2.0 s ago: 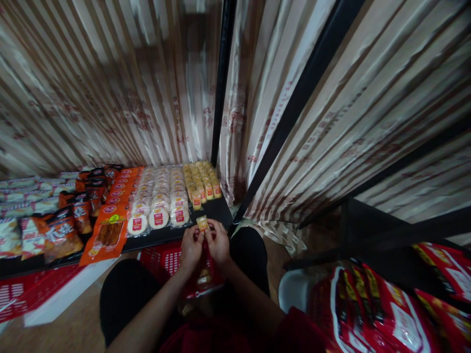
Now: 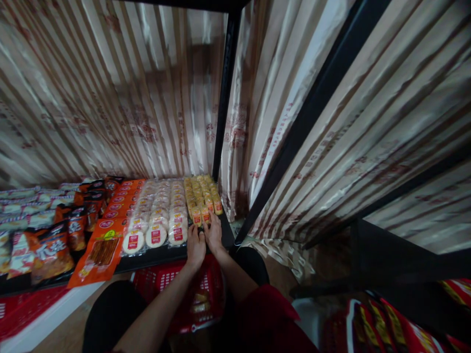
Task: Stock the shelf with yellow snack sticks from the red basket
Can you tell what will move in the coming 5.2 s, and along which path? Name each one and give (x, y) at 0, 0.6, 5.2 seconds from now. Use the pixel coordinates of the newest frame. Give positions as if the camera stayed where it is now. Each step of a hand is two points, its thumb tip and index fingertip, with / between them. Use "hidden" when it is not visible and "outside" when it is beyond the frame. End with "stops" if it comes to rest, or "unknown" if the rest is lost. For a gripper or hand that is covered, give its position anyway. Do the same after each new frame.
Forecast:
left hand: (199, 232)/(198, 225) (200, 235)/(199, 228) (182, 289)/(185, 288)
right hand: (207, 222)/(208, 211) (207, 222)/(208, 215) (190, 271)/(193, 281)

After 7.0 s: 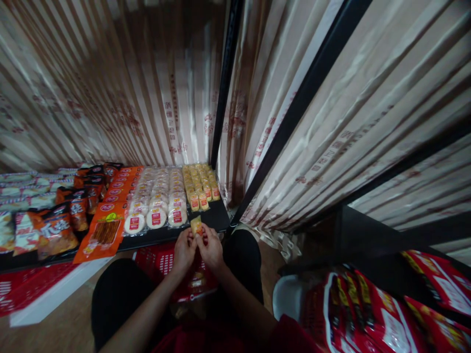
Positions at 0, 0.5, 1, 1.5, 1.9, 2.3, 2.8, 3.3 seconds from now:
yellow snack stick pack with red label: (197, 227) (205, 219) (213, 208) (212, 199) stops
left hand: (196, 237)/(195, 231) (197, 232)/(204, 223) (199, 228)/(204, 215) (204, 223)/(209, 208) (204, 222)/(208, 211) stops
right hand: (199, 235)/(200, 224) (204, 228)/(208, 217) (214, 213)/(218, 204) (214, 205)/(218, 196) stops

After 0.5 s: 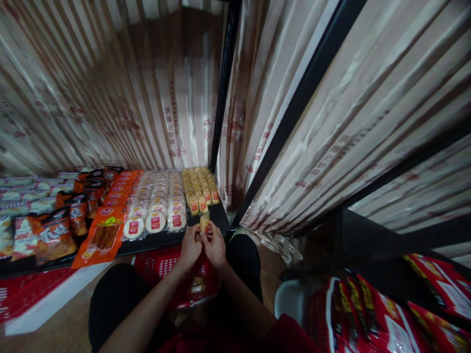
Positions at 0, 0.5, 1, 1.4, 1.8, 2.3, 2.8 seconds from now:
yellow snack stick pack with red label: (205, 223) (212, 212) (212, 202) stops
left hand: (196, 236)/(203, 228) (199, 232)/(203, 219) (203, 227)/(208, 212) (203, 226)/(207, 215) stops
right hand: (203, 232)/(207, 221) (213, 217)/(217, 208) (213, 209)/(217, 200) stops

